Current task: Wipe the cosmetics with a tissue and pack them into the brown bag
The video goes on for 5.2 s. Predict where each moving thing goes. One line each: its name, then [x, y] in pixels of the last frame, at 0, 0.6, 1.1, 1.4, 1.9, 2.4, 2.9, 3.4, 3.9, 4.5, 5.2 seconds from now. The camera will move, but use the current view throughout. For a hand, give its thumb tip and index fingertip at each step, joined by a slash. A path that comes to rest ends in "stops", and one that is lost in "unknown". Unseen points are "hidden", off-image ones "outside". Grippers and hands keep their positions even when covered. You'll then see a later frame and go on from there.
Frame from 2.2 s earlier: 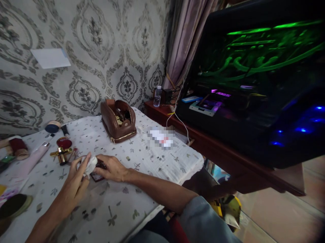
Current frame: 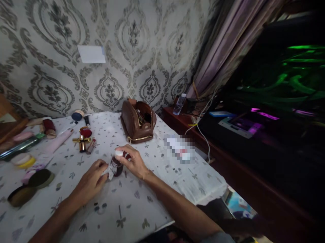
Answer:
white tissue: [109, 171] [109, 167] [112, 167] [111, 171] [115, 165] [116, 171] [114, 167] [117, 171] [116, 161] [110, 158] [114, 162]
left hand: [106, 172]/[108, 173] [107, 167]/[111, 166] [109, 170]/[112, 164] [109, 173]/[113, 169] [112, 170]/[116, 164] [113, 174]/[116, 172] [114, 171]/[116, 166] [115, 173]/[117, 172] [113, 166]/[116, 163] [107, 164]/[111, 155] [109, 165]/[116, 157]
right hand: [115, 157]/[114, 152] [111, 165]/[109, 159] [116, 157]/[116, 153] [118, 159]/[113, 153] [114, 160]/[118, 158] [120, 153]/[118, 151] [110, 164]/[118, 160] [120, 163]/[117, 159] [113, 161]/[117, 156] [122, 156]/[118, 152] [119, 162]/[117, 157]

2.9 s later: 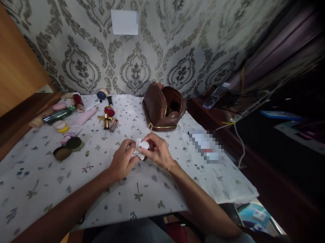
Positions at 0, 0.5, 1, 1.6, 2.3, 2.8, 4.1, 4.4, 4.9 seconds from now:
white tissue: [137, 149] [138, 154] [141, 145] [132, 140] [137, 145] [137, 148] [131, 151] [131, 147] [127, 140]
amber bottle with white cap: [144, 149] [147, 149] [143, 149] [139, 148] [139, 151] [144, 148] [143, 148] [140, 146] [137, 144]
left hand: [136, 153]/[138, 149] [135, 155]/[137, 155] [137, 149]/[140, 146] [129, 145]/[133, 138] [132, 146]/[139, 141] [135, 147]/[141, 143] [133, 152]/[131, 151] [131, 147]/[128, 150] [127, 142]/[128, 140]
right hand: [137, 147]/[142, 144] [146, 147]/[142, 143] [139, 144]/[142, 140] [148, 141]/[143, 136] [145, 147]/[142, 141] [143, 149]/[145, 144] [149, 137]/[154, 140] [149, 138]/[153, 139] [143, 145]/[145, 141]

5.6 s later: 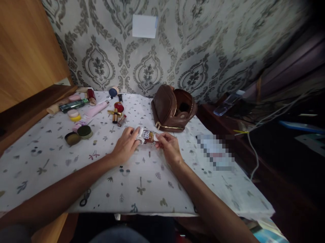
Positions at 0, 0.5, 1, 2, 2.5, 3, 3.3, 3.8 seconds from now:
white tissue: [140, 135] [129, 136] [128, 136] [128, 137] [127, 138] [133, 135] [136, 137] [141, 139]
amber bottle with white cap: [148, 136] [143, 136] [142, 134] [141, 138] [141, 137] [145, 134] [144, 138] [148, 139]
left hand: [138, 139]/[141, 128] [133, 126]/[137, 133] [131, 129]/[131, 129] [134, 128]/[136, 135] [133, 129]/[133, 132] [140, 132]/[139, 131] [138, 136]/[142, 129] [143, 133]/[146, 133]
right hand: [155, 133]/[157, 138] [155, 136]/[156, 134] [152, 139]/[153, 135] [150, 145]/[149, 141] [149, 141]/[150, 134] [152, 138]/[155, 133] [151, 138]/[154, 137] [150, 142]/[150, 139]

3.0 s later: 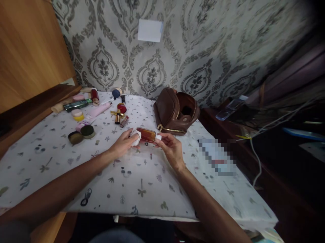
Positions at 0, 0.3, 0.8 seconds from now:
white tissue: [136, 136] [138, 139] [143, 141]
left hand: [142, 134]/[141, 133] [140, 137]/[144, 131] [145, 135]/[148, 135]
right hand: [155, 140]/[157, 136] [153, 140]/[156, 139] [152, 144]/[152, 141]

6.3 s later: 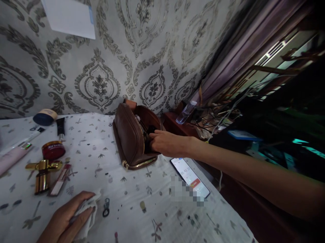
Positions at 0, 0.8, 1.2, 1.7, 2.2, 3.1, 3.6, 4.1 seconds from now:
white tissue: [88, 211] [88, 213] [88, 209] [86, 207] [62, 203] outside [68, 233] outside
small yellow jar with pink lid: hidden hidden outside outside outside hidden hidden [86, 199]
left hand: [88, 207]/[91, 195] [93, 204]/[96, 196] [94, 204]/[97, 200] [90, 203]/[95, 197] [65, 191]/[68, 180] outside [72, 223]/[72, 215] [59, 229]/[60, 228]
right hand: [156, 147]/[159, 152] [156, 145]/[154, 152] [158, 149]/[144, 150] [103, 205]/[87, 209] [73, 217]/[72, 199] [66, 230]/[62, 228] outside/[69, 225] outside/[74, 219]

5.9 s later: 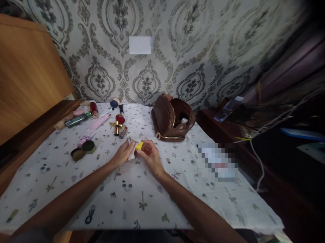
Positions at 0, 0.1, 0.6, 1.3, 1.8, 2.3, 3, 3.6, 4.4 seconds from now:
white tissue: [132, 150] [131, 150] [127, 152] [123, 154] [122, 155] [123, 156] [124, 153] [131, 144] [128, 149]
small yellow jar with pink lid: [138, 146] [138, 147] [133, 150] [131, 154] [129, 154] [131, 153] [133, 151] stops
left hand: [136, 140]/[136, 146] [136, 141]/[136, 148] [132, 138]/[131, 148] [134, 140]/[131, 147] [134, 142]/[131, 148] [136, 142]/[131, 149] [135, 138]/[131, 145] [136, 142]/[134, 147] [132, 138]/[130, 150]
right hand: [137, 150]/[141, 143] [136, 152]/[139, 144] [133, 156]/[134, 146] [133, 158]/[130, 148] [132, 160]/[130, 149] [131, 159]/[132, 147] [132, 157]/[134, 145] [132, 155]/[138, 150] [132, 156]/[137, 147]

